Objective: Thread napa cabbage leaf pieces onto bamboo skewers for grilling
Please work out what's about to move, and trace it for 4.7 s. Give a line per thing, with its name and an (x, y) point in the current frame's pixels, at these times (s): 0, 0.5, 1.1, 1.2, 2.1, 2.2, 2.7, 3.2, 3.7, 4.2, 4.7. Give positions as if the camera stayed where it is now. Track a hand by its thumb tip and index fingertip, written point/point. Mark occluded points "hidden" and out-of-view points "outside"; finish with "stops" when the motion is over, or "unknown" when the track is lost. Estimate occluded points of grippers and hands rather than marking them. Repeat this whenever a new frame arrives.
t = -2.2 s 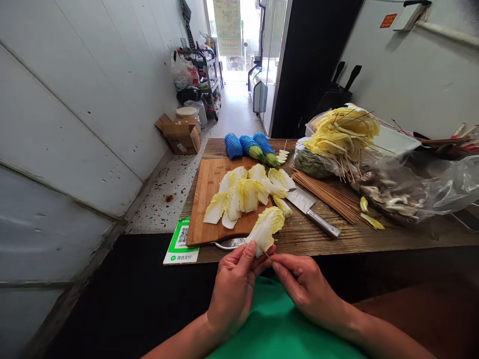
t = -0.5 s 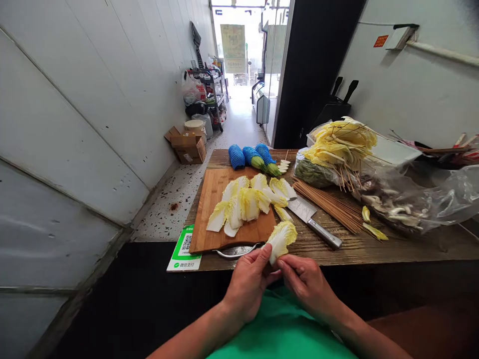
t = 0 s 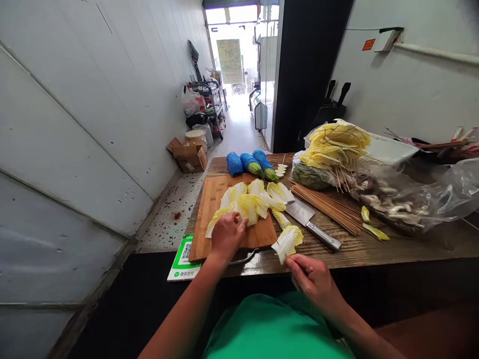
bamboo skewer: (280, 248) (280, 243) (262, 261) (262, 260) (265, 259) (265, 259) (266, 263) (266, 260) (265, 260) (268, 263) (266, 266)
broad napa cabbage leaf: (287, 242) (286, 241) (270, 256) (271, 254) (275, 255) (275, 255) (277, 259) (278, 256) (277, 254) stops
narrow napa cabbage leaf: (235, 207) (238, 214) (241, 223) (242, 223) (247, 223) (248, 223) (253, 228) (256, 227) (255, 228) (264, 235) (265, 235)
right hand: (287, 261)/(289, 279) (288, 259)/(290, 275) (276, 278)/(277, 292) (277, 277)/(277, 291) (279, 278)/(279, 291) (279, 279)/(279, 291) (281, 283)/(283, 300) (281, 281)/(280, 295) (280, 279)/(276, 290) (278, 275)/(276, 289) (275, 276)/(275, 291)

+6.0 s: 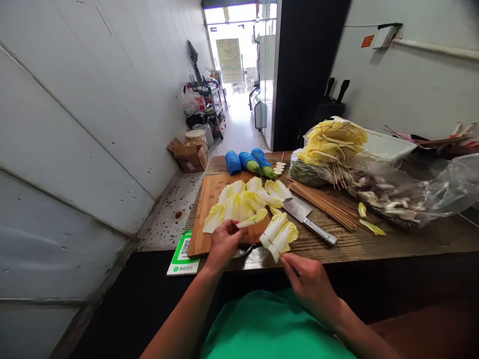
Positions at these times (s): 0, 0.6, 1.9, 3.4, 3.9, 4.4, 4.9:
bamboo skewer: (273, 246) (259, 251) (260, 253) (258, 251) stops
broad napa cabbage leaf: (284, 239) (270, 246) (272, 250) (271, 248) (271, 247) (267, 246) (268, 244)
narrow napa cabbage leaf: (274, 228) (261, 236) (263, 239) (262, 238) (262, 237) (259, 236) (260, 234)
left hand: (249, 228)/(244, 228) (236, 228)/(242, 223) (240, 229)/(246, 225) (242, 228)/(246, 223) (245, 230)/(249, 227) (240, 226)/(246, 223) (248, 230)/(254, 228)
right hand: (285, 261)/(282, 273) (271, 268)/(270, 280) (273, 271)/(273, 284) (272, 269)/(269, 280) (272, 269)/(270, 281) (267, 267)/(268, 281) (266, 265)/(265, 276)

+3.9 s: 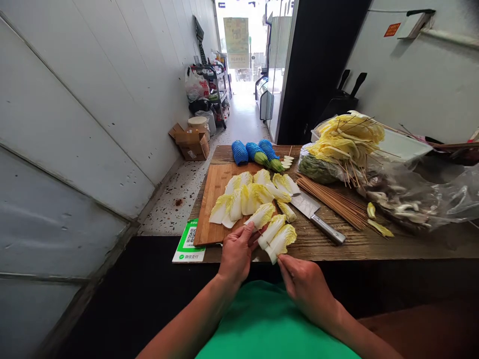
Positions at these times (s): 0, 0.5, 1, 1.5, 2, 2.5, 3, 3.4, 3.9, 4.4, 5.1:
bamboo skewer: (269, 245) (266, 245) (266, 243) (288, 228) (292, 230) (278, 238) (274, 232) (259, 246) (261, 247) stops
broad napa cabbage leaf: (281, 241) (278, 240) (278, 238) (300, 228) (301, 231) (287, 236) (283, 231) (269, 243) (272, 244) stops
narrow napa cabbage leaf: (272, 230) (269, 230) (270, 227) (292, 216) (293, 219) (278, 225) (274, 220) (259, 235) (262, 234) stops
small napa cabbage leaf: (261, 215) (259, 215) (263, 219) (287, 206) (288, 209) (272, 217) (268, 212) (252, 228) (256, 228) stops
slender napa cabbage leaf: (236, 204) (236, 204) (236, 204) (236, 204) (236, 204) (243, 200) (237, 202) (248, 214) (247, 217) (245, 220) (250, 220)
left hand: (256, 223)/(260, 220) (250, 218)/(255, 216) (258, 223)/(263, 221) (212, 211)/(210, 206) (253, 216)/(250, 211) (247, 218)/(245, 212) (227, 213)/(226, 207) (239, 226)/(235, 221) (239, 225)/(238, 220) (243, 227)/(240, 220) (245, 227)/(248, 223)
right hand: (282, 264)/(279, 275) (278, 261)/(278, 274) (277, 259)/(274, 270) (297, 247)/(290, 246) (302, 249)/(294, 249) (293, 254)/(286, 258) (286, 249)/(280, 254) (274, 261)/(270, 269) (275, 263)/(271, 267) stops

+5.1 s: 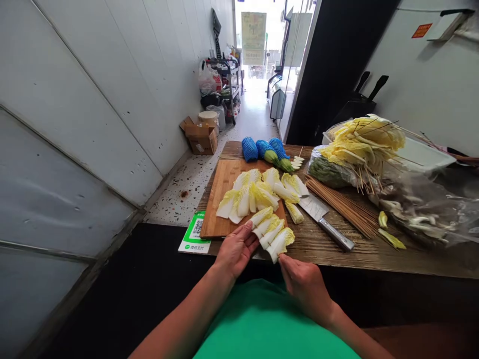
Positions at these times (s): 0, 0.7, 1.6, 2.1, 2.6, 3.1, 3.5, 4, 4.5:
bamboo skewer: (269, 244) (269, 241) (265, 249) (266, 250) (265, 253) (264, 256) (265, 253) (265, 255) (273, 247)
broad napa cabbage leaf: (281, 243) (281, 240) (274, 233) (276, 236) (274, 239) (271, 242) (271, 241) (273, 243) (277, 235)
narrow napa cabbage leaf: (272, 233) (273, 230) (265, 224) (267, 226) (271, 228) (265, 231) (264, 231) (266, 232) (269, 224)
small napa cabbage leaf: (266, 225) (267, 223) (261, 216) (263, 217) (262, 220) (260, 222) (259, 223) (261, 223) (264, 217)
left hand: (253, 223)/(255, 220) (258, 222)/(260, 219) (264, 235)/(265, 232) (266, 236)/(268, 237) (262, 229)/(265, 228) (254, 221)/(258, 219) (248, 216)/(254, 216) (250, 217)/(253, 215) (250, 211)/(256, 207)
right hand: (283, 263)/(276, 265) (282, 258)/(278, 264) (272, 268)/(268, 283) (271, 269)/(269, 284) (271, 272)/(263, 276) (273, 277)/(265, 280) (275, 277)/(266, 279) (276, 281)/(267, 282) (285, 267)/(277, 273)

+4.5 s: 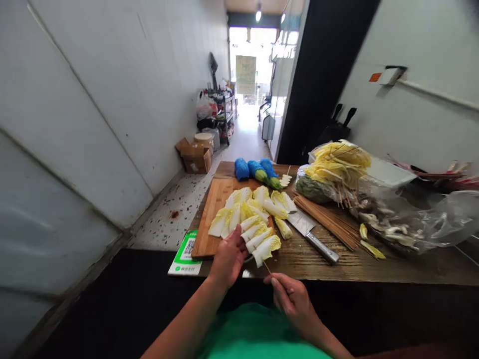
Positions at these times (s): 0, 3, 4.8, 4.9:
yellow-tipped napa cabbage leaf: hidden (258, 208) (254, 216) (253, 220)
left hand: (241, 226)/(246, 223) (261, 244)/(266, 238) (251, 218)/(246, 206) (250, 227)/(246, 217)
right hand: (274, 279)/(267, 287) (345, 221)/(344, 226) unknown

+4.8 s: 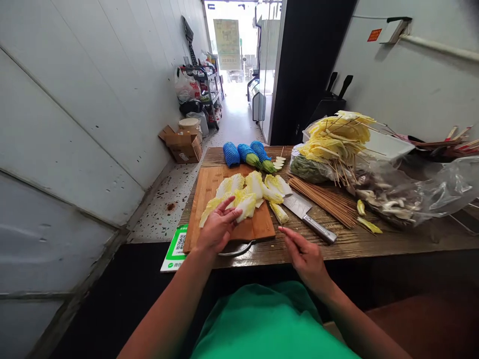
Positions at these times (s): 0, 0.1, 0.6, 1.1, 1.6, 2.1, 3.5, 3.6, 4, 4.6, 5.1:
bamboo skewer: hidden (266, 226) (258, 243) (257, 244) (259, 245) (260, 247) (254, 240) (254, 241) (258, 240) (261, 238) (274, 231)
yellow-tipped napa cabbage leaf: (245, 207) (245, 212) (251, 220) (253, 220) (252, 221) (254, 223) (251, 219) (251, 218) (257, 220) (265, 226) (274, 218)
left hand: (241, 210)/(236, 197) (242, 219)/(237, 209) (241, 229)/(240, 215) (242, 225)/(242, 220) (242, 226)/(243, 221) (245, 228)/(246, 221) (246, 225)/(249, 225) (246, 226)/(249, 226) (248, 226)/(255, 225) (263, 233)/(268, 235) (268, 230)/(265, 219)

